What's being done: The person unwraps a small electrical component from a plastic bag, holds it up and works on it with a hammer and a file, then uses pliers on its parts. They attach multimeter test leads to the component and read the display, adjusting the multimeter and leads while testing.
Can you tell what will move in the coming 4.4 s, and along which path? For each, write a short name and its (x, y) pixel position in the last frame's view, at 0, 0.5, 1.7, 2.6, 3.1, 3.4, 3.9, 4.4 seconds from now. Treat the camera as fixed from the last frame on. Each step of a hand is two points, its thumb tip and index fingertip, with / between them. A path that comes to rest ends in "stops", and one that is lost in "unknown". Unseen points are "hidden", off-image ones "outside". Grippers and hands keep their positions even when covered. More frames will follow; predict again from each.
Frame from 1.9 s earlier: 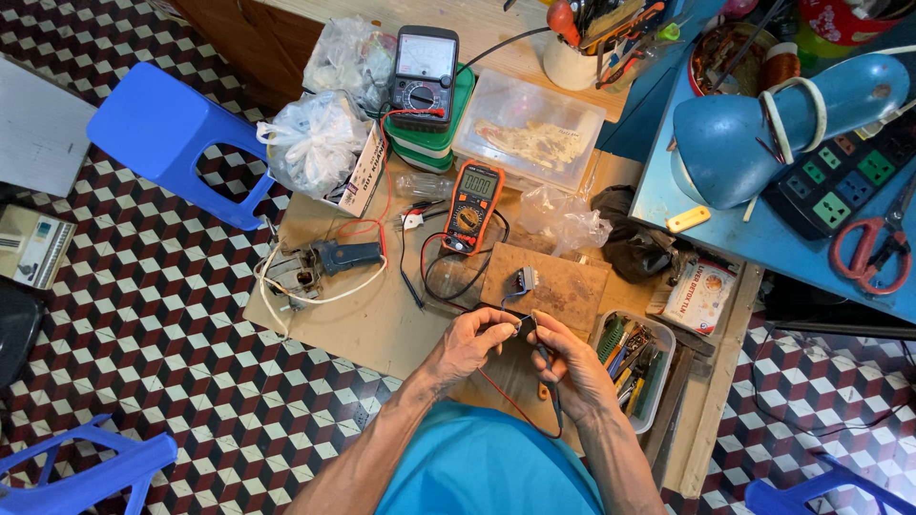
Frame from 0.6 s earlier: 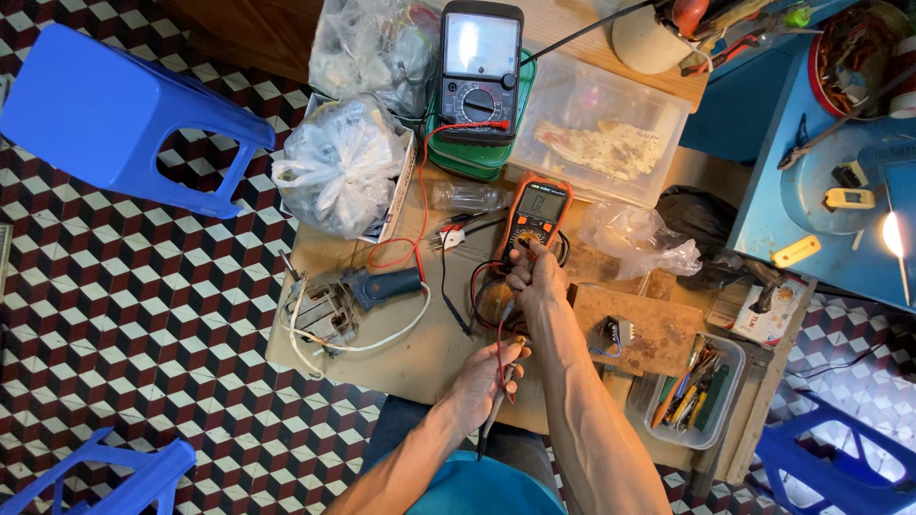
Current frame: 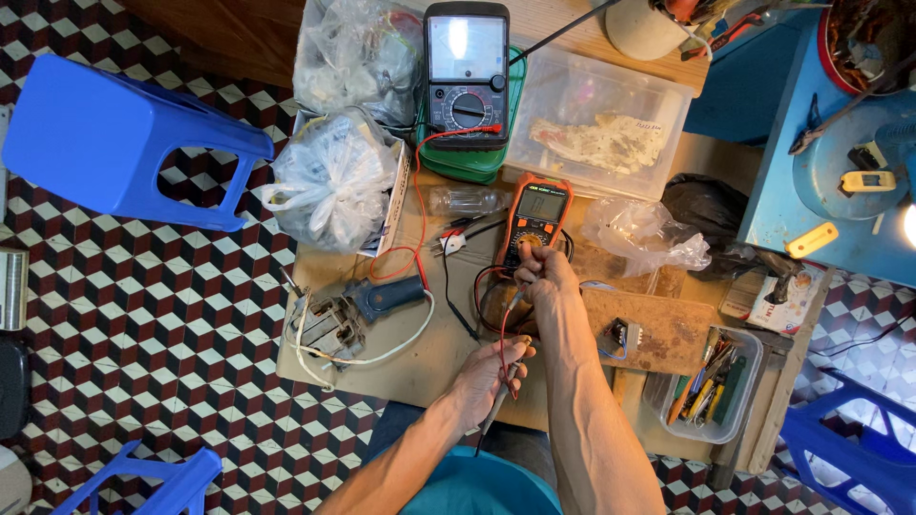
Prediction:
red multimeter test probe: (507, 366) (504, 365) (527, 360) (527, 357) (523, 348) stops
black multimeter test probe: (514, 305) (522, 300) (619, 391) (623, 388) (620, 386) stops
small capacitor with blue wires: (527, 340) (524, 339) (551, 342) (548, 337) (544, 330) stops
left hand: (518, 347)/(525, 343) (520, 344)/(527, 349) (544, 356)/(553, 343) (544, 350)/(550, 336) (536, 341)/(543, 331) stops
right hand: (536, 248)/(540, 245) (530, 238)/(520, 246) (610, 362)/(599, 337) (612, 355)/(595, 336) (609, 358)/(593, 336) stops

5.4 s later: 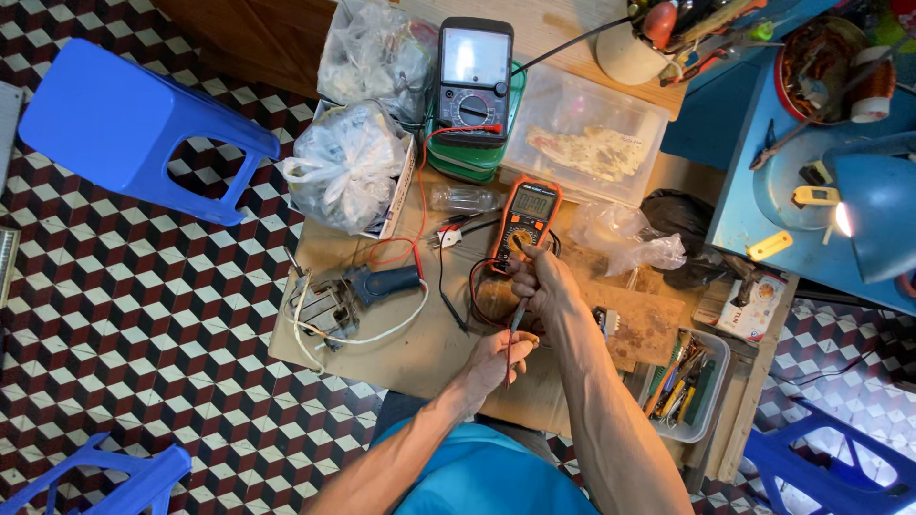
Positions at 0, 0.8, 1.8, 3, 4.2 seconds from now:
black multimeter test probe: (521, 305) (510, 302) (571, 413) (590, 376) (586, 381)
left hand: (529, 346)/(535, 345) (511, 340)/(519, 340) (515, 341)/(522, 338) stops
right hand: (527, 244)/(522, 256) (529, 246)/(527, 247) (577, 383)/(558, 371) (585, 347)/(574, 331) (584, 353)/(572, 329)

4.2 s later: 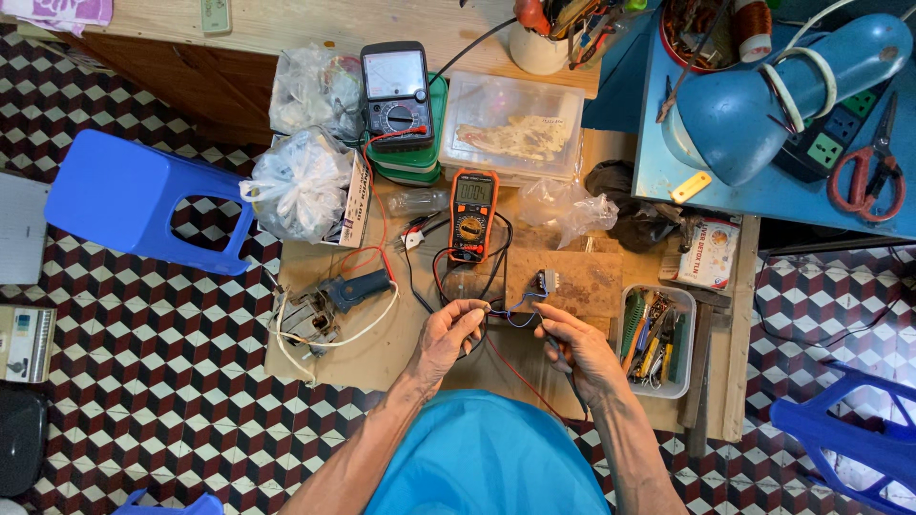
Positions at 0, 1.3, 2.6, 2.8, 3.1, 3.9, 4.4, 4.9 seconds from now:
red multimeter test probe: (471, 319) (473, 318) (473, 319) (472, 319) (473, 320) (480, 330) (480, 333) (486, 339)
black multimeter test probe: (558, 352) (554, 348) (554, 349) (554, 349) (554, 350) (560, 352) (555, 360) (533, 338)
small capacitor with blue wires: (487, 308) (489, 307) (489, 308) (488, 308) (489, 308) (500, 311) (500, 316) (508, 319)
left hand: (478, 313)/(486, 311) (481, 313)/(489, 310) (480, 315)/(490, 311) (479, 314)/(489, 311) (479, 315)/(489, 312) (491, 316)/(501, 313) (491, 321)/(501, 319) (501, 324)/(510, 323)
right hand: (549, 324)/(540, 306) (545, 324)/(534, 307) (546, 324)/(534, 309) (545, 326)/(533, 308) (546, 326)/(534, 309) (554, 330)/(540, 313) (550, 338)/(540, 320) (525, 285)/(513, 288)

